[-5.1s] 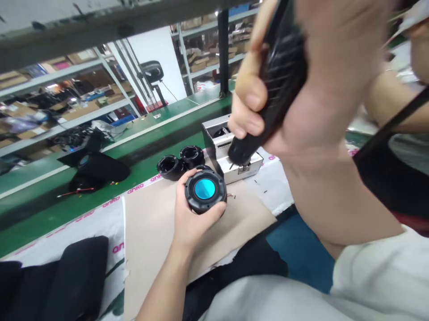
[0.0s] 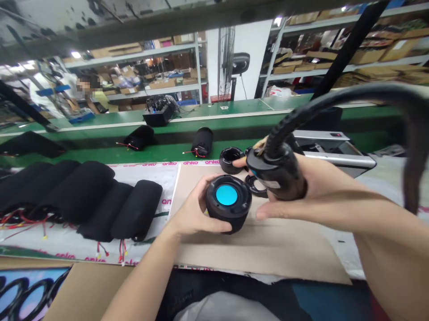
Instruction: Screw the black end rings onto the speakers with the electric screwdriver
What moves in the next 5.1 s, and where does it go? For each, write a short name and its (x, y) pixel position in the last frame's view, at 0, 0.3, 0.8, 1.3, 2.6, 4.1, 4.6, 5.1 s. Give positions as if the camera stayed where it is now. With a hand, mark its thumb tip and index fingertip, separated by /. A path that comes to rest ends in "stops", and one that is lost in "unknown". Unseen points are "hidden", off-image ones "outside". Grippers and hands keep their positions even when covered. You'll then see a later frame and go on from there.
black electric screwdriver: (278, 173) (253, 177) (253, 183) (252, 179) outside outside outside outside
black cylindrical speaker: (229, 203) (230, 206) (230, 206) (231, 205) (233, 210) (307, 206) (305, 205) (305, 203)
black end ring: (228, 195) (229, 199) (231, 201) (231, 201) (238, 204) (307, 201) (304, 201) (304, 197)
left hand: (234, 231)/(224, 178) (238, 238)/(224, 175) (251, 232)/(215, 175) (259, 246)/(217, 172) (246, 219)/(223, 181) (335, 226)/(300, 178) (331, 226)/(300, 183) (323, 224)/(299, 178)
right hand: (246, 213)/(241, 177) (240, 216)/(233, 181) (242, 221)/(227, 179) (242, 222)/(237, 183) (381, 127)/(361, 130) unknown

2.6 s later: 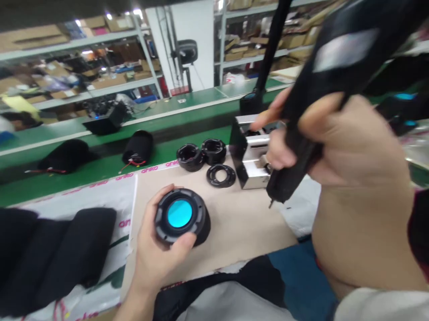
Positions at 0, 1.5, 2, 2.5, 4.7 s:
black electric screwdriver: (322, 98) (400, 39) (307, 70) (417, 52) hidden
black cylindrical speaker: (183, 218) (250, 194) (249, 193) (248, 192) (251, 197)
black end ring: (180, 215) (250, 188) (249, 189) (247, 186) (249, 191)
left hand: (195, 226)/(171, 188) (271, 208)/(244, 166) (269, 209)/(244, 171) (263, 209)/(242, 166) (261, 223)/(248, 172)

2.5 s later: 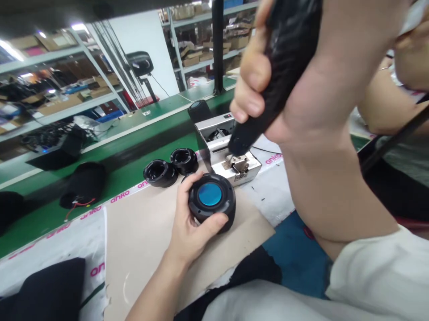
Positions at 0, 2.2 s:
left hand: (228, 215)/(203, 176) (232, 228)/(208, 182)

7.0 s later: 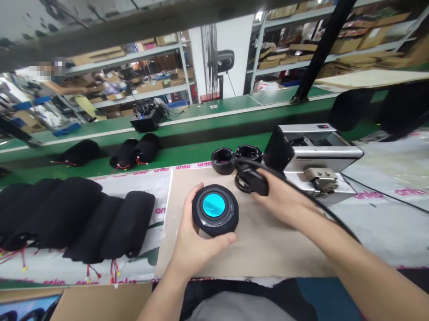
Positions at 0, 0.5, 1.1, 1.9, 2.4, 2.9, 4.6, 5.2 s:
black electric screwdriver: (253, 179) (271, 182) (256, 186) (247, 191) (351, 179) outside hidden (402, 74)
black cylindrical speaker: (216, 211) (224, 215) (225, 214) (227, 214) (228, 216) (234, 214) (292, 207) (290, 209)
black end ring: (243, 183) (224, 204) (224, 207) (226, 211) (227, 214) (225, 210) (290, 203) (288, 204)
left hand: (236, 233)/(200, 185) (229, 250)/(222, 185) (234, 246)/(213, 179) (259, 252)/(207, 178) (249, 230)/(218, 187) (248, 224)/(225, 185) (324, 232)/(288, 179) (320, 232)/(283, 181)
right hand: (255, 189)/(253, 178) (247, 213)/(236, 185) (240, 226)/(223, 181) (243, 228)/(230, 193) unknown

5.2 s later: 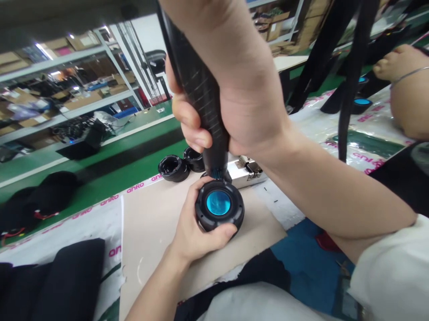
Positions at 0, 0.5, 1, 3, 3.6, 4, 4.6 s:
black electric screwdriver: (200, 89) (294, 92) (320, 96) hidden (298, 98) (291, 94) (270, 93)
left hand: (241, 224)/(213, 181) (240, 223)/(216, 180) (239, 225)/(215, 179) (232, 222)/(211, 177) (237, 226)/(213, 177) stops

